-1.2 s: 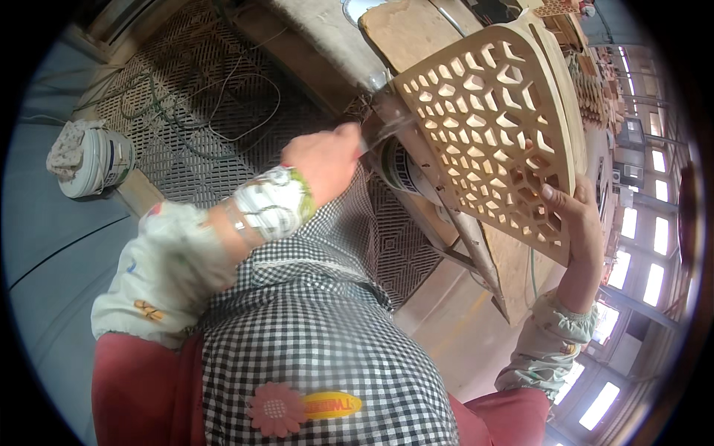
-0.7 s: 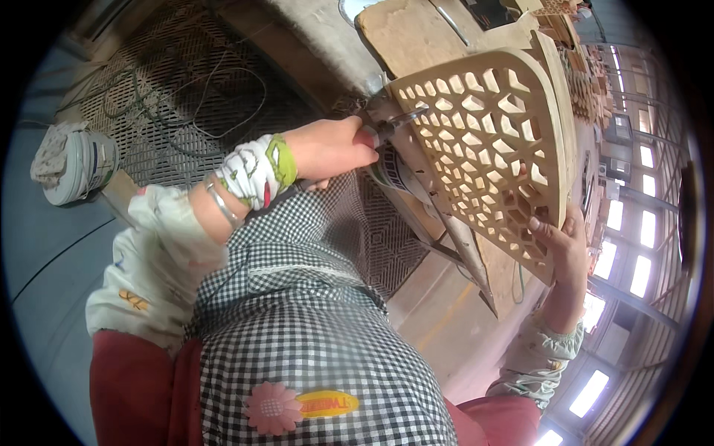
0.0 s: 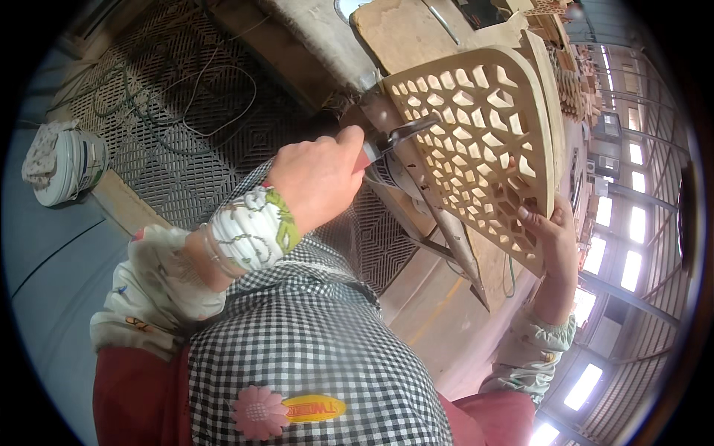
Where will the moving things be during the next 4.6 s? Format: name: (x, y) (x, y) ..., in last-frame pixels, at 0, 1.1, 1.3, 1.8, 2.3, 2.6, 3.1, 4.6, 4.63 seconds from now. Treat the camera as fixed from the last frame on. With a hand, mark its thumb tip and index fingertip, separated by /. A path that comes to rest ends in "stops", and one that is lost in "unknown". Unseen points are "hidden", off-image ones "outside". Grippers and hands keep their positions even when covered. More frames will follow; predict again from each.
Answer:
wooden rack with lattice-cut panels: (482, 145) (496, 150) (496, 149) (492, 148) (494, 147) (497, 147) (500, 149) stops
red-handled metal hand tool: (382, 145) (394, 128) (394, 126) (383, 131) (396, 141) (406, 135) (405, 130) (415, 140) (417, 139)
left hand: (356, 171)/(342, 142) (368, 145)/(355, 127) (367, 144)/(354, 126) (349, 155)/(338, 132) (364, 168)/(353, 141) (374, 158)/(364, 132) (370, 152)/(361, 130) (383, 174)/(371, 141) (388, 172)/(375, 139)

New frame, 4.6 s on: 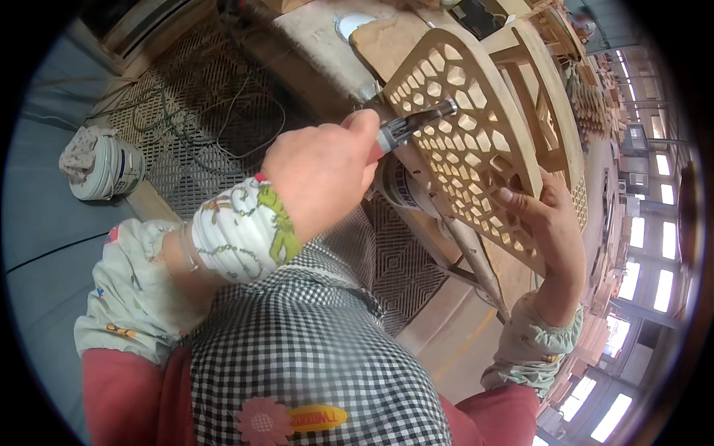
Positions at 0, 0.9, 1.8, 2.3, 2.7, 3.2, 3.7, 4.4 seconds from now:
wooden rack with lattice-cut panels: (486, 137) (482, 135) (481, 135) (482, 136) (483, 137) (482, 134) (481, 135) (465, 108)
red-handled metal hand tool: (396, 132) (400, 130) (374, 99) (370, 101) (346, 120) (363, 113) (353, 123) (342, 182)
left hand: (372, 165)/(355, 133) (370, 162)/(352, 136) (348, 126)/(336, 104) (346, 123)/(335, 102) (325, 145)/(311, 122) (343, 138)/(331, 115) (332, 153)/(317, 132) (322, 207)/(316, 176)
right hand: (497, 191)/(495, 170) (500, 190)/(499, 171) (503, 194)/(503, 171) (504, 192)/(504, 173) (507, 190)/(505, 170) (503, 192)/(502, 169) (511, 187)/(510, 168) (516, 169)/(528, 202)

